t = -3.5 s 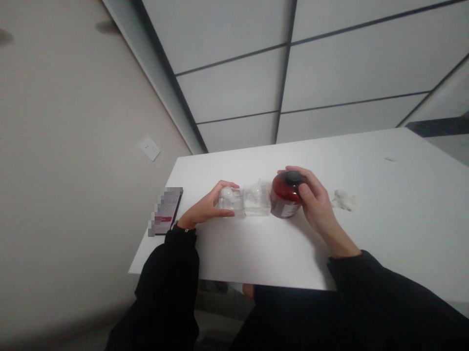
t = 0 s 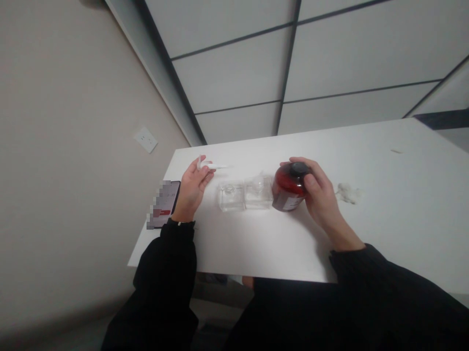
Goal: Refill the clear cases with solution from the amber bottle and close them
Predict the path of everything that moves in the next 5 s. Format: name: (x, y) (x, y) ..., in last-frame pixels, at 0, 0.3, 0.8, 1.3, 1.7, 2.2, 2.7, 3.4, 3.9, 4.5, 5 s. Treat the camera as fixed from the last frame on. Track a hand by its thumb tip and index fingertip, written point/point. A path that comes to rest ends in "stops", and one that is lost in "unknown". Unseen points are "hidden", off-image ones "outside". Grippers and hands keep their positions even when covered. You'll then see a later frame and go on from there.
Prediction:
white pump top with tube: (207, 165) (214, 175) (215, 178) (213, 178) (218, 175) stops
left hand: (207, 167)/(204, 157) (221, 178)/(216, 166) (220, 178)/(216, 168) (217, 174)/(214, 166) (223, 171)/(226, 164) (258, 202)/(258, 182) (258, 196)/(258, 183) (258, 192)/(256, 181) (263, 200)/(255, 174) (259, 209)/(254, 163) (260, 209)/(256, 163)
right hand: (304, 177)/(290, 161) (304, 177)/(290, 162) (303, 176)/(291, 161) (303, 177)/(291, 162) (303, 176)/(291, 161) (303, 175)/(290, 161) (302, 177)/(289, 162) (280, 195)/(288, 163) (271, 199)/(288, 163) stops

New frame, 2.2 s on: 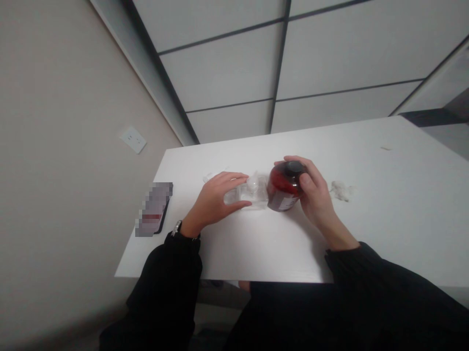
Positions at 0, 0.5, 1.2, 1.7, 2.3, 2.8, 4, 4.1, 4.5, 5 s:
left hand: (253, 204)/(252, 182) (253, 197)/(253, 183) (253, 194)/(251, 182) (258, 201)/(249, 175) (255, 211)/(248, 163) (255, 211)/(250, 163) (255, 209)/(250, 159) (256, 209)/(250, 158) (257, 210)/(249, 157) (256, 210)/(250, 161)
right hand: (298, 175)/(285, 161) (298, 177)/(284, 162) (276, 196)/(282, 162) (267, 201)/(283, 163) stops

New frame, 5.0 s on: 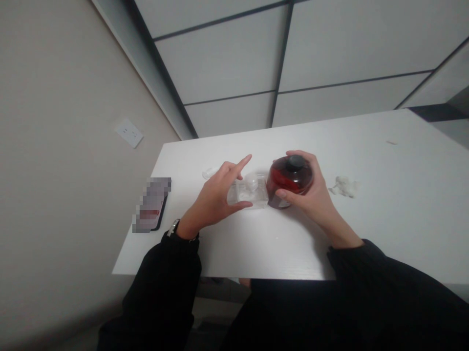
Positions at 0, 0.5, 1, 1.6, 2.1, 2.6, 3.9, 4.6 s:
white pump top with tube: (252, 180) (252, 181) (251, 181) (237, 155) (246, 163) (248, 166) (214, 164) (217, 171)
left hand: (258, 207)/(251, 155) (258, 205)/(257, 158) (255, 189)/(250, 178) (243, 166)/(239, 141) (252, 175)/(250, 148) (255, 178)/(250, 142) (220, 167)/(222, 160) (226, 173)/(225, 166)

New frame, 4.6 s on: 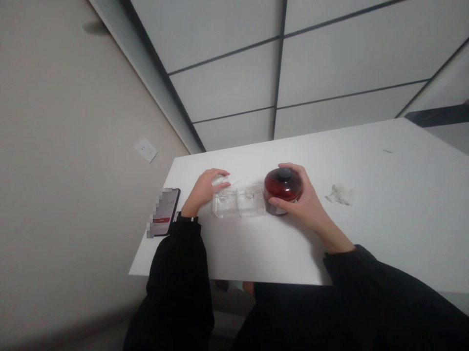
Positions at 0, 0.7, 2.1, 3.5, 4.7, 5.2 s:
amber bottle: (283, 190) (283, 194) (289, 197) (290, 193) (277, 236) (272, 239)
black screw cap: (285, 175) hidden (288, 176) hidden (275, 182) (275, 182)
clear square bottle: (225, 203) (225, 203) (225, 203) (225, 203) (221, 222) (228, 239)
left hand: (229, 183)/(228, 177) (285, 181)/(310, 182) (296, 182)/(286, 171) unknown
right hand: (267, 199)/(279, 169) (266, 201)/(278, 170) (269, 202)/(280, 169) (276, 203)/(287, 169) (264, 259)/(277, 214) (264, 268)/(265, 213)

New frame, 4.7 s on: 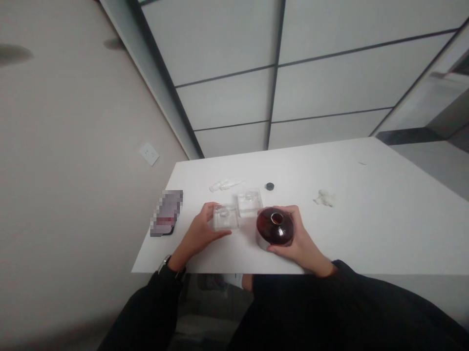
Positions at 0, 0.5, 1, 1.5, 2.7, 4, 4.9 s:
clear square bottle: (226, 218) (241, 225) (249, 224) (257, 222) (262, 221) (264, 222) (268, 220)
left hand: (230, 231)/(220, 207) (238, 241)/(229, 199) (243, 240)/(237, 196) (246, 240)/(247, 194) (246, 242)/(255, 193) (247, 239)/(254, 192) (245, 234)/(257, 187)
right hand: (264, 249)/(273, 211) (264, 254)/(264, 211) (266, 256)/(261, 204) stops

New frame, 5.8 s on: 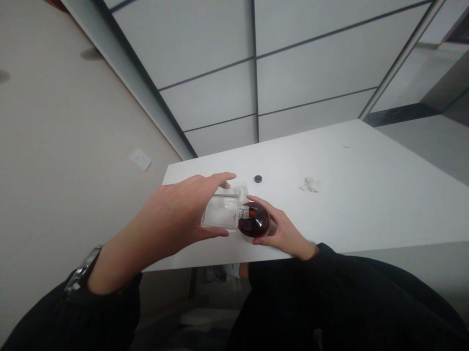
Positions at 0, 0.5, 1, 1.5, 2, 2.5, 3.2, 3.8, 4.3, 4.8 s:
clear square bottle: (222, 211) (223, 209) (224, 209) (225, 208) (227, 208) (230, 208) (236, 207) (245, 207) (254, 210) (263, 215)
left hand: (222, 226)/(232, 177) (224, 226)/(228, 188) (224, 224)/(231, 190) (225, 224)/(234, 190) (228, 222)/(239, 191) (227, 219)/(242, 191) (233, 219)/(247, 192) (240, 219)/(254, 196) (247, 216)/(256, 203) (256, 213)/(261, 210)

